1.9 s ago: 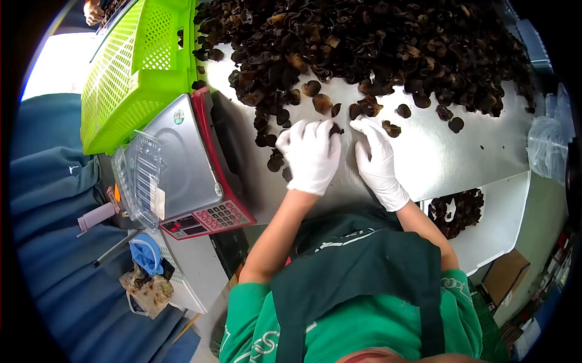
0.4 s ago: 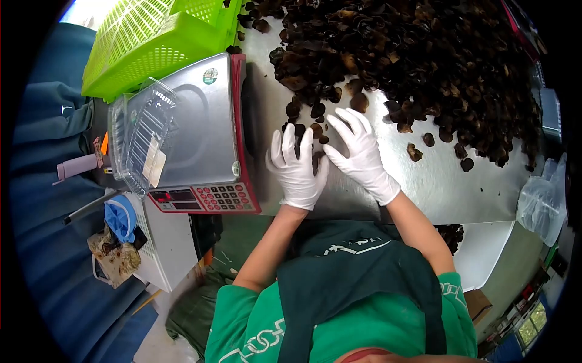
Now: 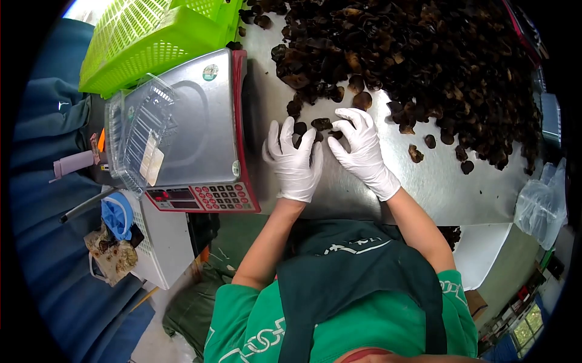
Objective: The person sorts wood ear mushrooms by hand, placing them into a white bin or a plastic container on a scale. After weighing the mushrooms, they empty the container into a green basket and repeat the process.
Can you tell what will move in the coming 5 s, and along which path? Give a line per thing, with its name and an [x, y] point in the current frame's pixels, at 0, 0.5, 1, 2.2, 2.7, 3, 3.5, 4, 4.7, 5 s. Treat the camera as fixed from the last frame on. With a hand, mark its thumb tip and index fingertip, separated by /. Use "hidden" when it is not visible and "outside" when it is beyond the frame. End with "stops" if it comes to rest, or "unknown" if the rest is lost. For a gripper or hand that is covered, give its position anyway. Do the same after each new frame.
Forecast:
left hand: [313, 145]/[313, 130] [310, 145]/[307, 139] [318, 143]/[323, 125] [360, 174]/[352, 146] [413, 244]/[432, 229] [395, 211]/[405, 174] [427, 189]/[443, 170] [402, 97]/[411, 66] [392, 93]/[403, 60] [368, 168]/[381, 157]
right hand: [331, 139]/[333, 124] [313, 132]/[323, 114] [329, 135]/[330, 125] [399, 200]/[401, 196] [456, 241]/[462, 238] [455, 242]/[462, 238] [449, 198]/[457, 188] [436, 96]/[445, 76] [415, 89]/[427, 64] [383, 170]/[387, 149]

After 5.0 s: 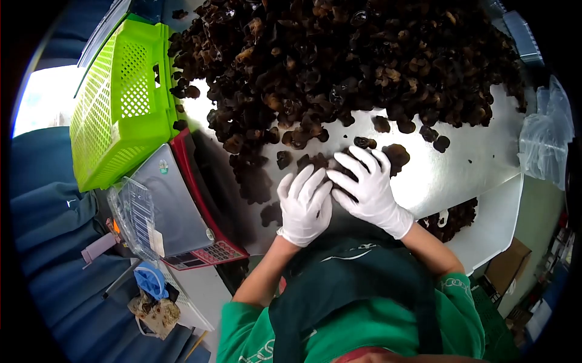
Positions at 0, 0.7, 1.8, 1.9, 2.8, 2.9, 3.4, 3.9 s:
left hand: [323, 194]/[330, 181] [311, 108]/[311, 79] [308, 182]/[304, 153] [309, 209]/[307, 183] [273, 204]/[264, 190] [277, 205]/[254, 184] [264, 163]/[246, 145] [311, 228]/[294, 200]
right hand: [339, 190]/[334, 170] [330, 104]/[322, 79] [319, 177]/[313, 156] [326, 205]/[321, 185] [296, 180]/[288, 159] [296, 205]/[288, 187] [275, 164]/[268, 142] [345, 213]/[340, 189]

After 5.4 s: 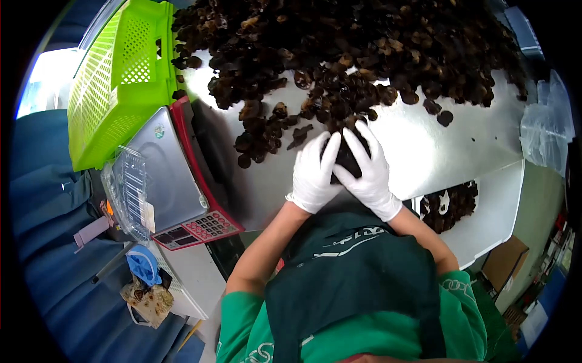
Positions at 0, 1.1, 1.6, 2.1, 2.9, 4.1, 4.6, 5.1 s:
clear plastic tray: [132, 191] [132, 191] [144, 174] [152, 176] [150, 174] [163, 172] stops
handful of wood ear mushrooms: [346, 156] [123, 197] [148, 169] [150, 174] [150, 166] [163, 170] stops
left hand: [342, 173]/[339, 136] [137, 193]/[103, 186] [166, 187]/[114, 175] [129, 210]/[112, 204] [165, 185]/[132, 168] [147, 151]/[146, 143] [144, 144]/[143, 136] [107, 196]/[100, 185]
right hand: [332, 167]/[345, 130] [113, 203]/[107, 189] [144, 161]/[131, 135] [194, 81]/[184, 78] [154, 149]/[149, 148] [160, 136]/[161, 133] [211, 77]/[214, 71] [228, 78]/[224, 73]

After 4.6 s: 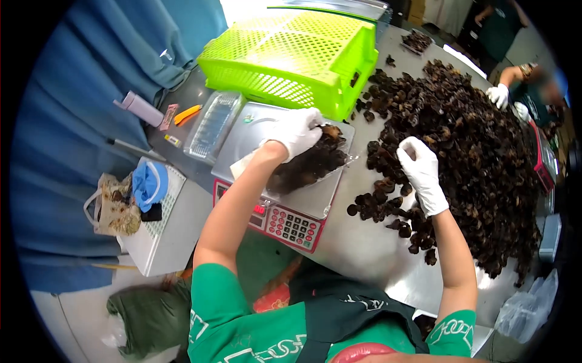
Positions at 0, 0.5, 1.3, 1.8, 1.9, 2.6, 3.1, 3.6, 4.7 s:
clear plastic tray: [307, 163] [307, 163] [307, 163] [303, 159] [302, 157] [296, 56] [299, 33] stops
clear plastic tray: [214, 126] [214, 126] [214, 126] [214, 126] [214, 126] [214, 126] [221, 112] [218, 109] [297, 137]
handful of wood ear mushrooms: [309, 162] [309, 162] [309, 162] [303, 157] [301, 155] [299, 51] [300, 30] stops
left hand: [318, 130]/[318, 124] [259, 120]/[258, 105] [225, 185]/[222, 174] [262, 195]/[254, 185] [257, 192]/[250, 179] [242, 69]/[241, 64] [224, 130]/[221, 133] [209, 120]/[212, 122] [404, 265]/[417, 227]
right hand: [399, 151]/[403, 149] [404, 160]/[403, 154] [390, 180]/[388, 174] [351, 147]/[352, 142] [350, 149]/[351, 146] [336, 65]/[335, 66] [367, 119]/[361, 115] [401, 238]/[395, 230] [410, 267]/[434, 252]

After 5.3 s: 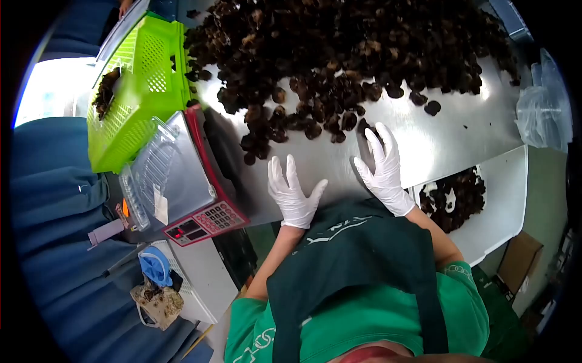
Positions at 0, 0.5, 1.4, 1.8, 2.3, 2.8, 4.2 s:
small heap of wood ear mushrooms: [314, 116] [335, 115] [315, 146] [310, 147] [314, 146] [318, 142] [321, 146]
left hand: [323, 181]/[290, 156] [347, 143]/[321, 95] [318, 171]/[309, 147] [277, 145]/[264, 127] [295, 162]/[288, 144] [300, 157]/[297, 140] [289, 165]/[285, 151]
right hand: [358, 158]/[368, 129] [353, 126]/[363, 97] [353, 129]/[353, 121] [348, 100]/[343, 95] [344, 137]/[341, 130] [336, 115]/[333, 108] [441, 158]/[436, 147]

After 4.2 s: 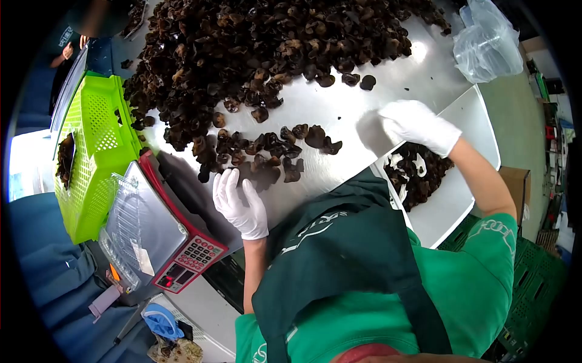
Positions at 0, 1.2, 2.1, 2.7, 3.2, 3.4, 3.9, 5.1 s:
small heap of wood ear mushrooms: [268, 154] [270, 150] [304, 146] [304, 146] [304, 146] [304, 146] [289, 133] [303, 141]
left hand: [245, 181]/[236, 169] [282, 167]/[258, 149] [276, 122]/[261, 96] [296, 72]/[301, 53] [306, 88]/[309, 73] [324, 82]/[328, 67] [342, 138]/[349, 120] [311, 98]/[310, 89]
right hand: [390, 125]/[382, 117] [281, 161]/[274, 123] [305, 72]/[305, 49] [324, 88]/[325, 72] [322, 88]/[321, 77] [352, 60]/[350, 50] [334, 56]/[336, 46] [408, 116]/[406, 99]

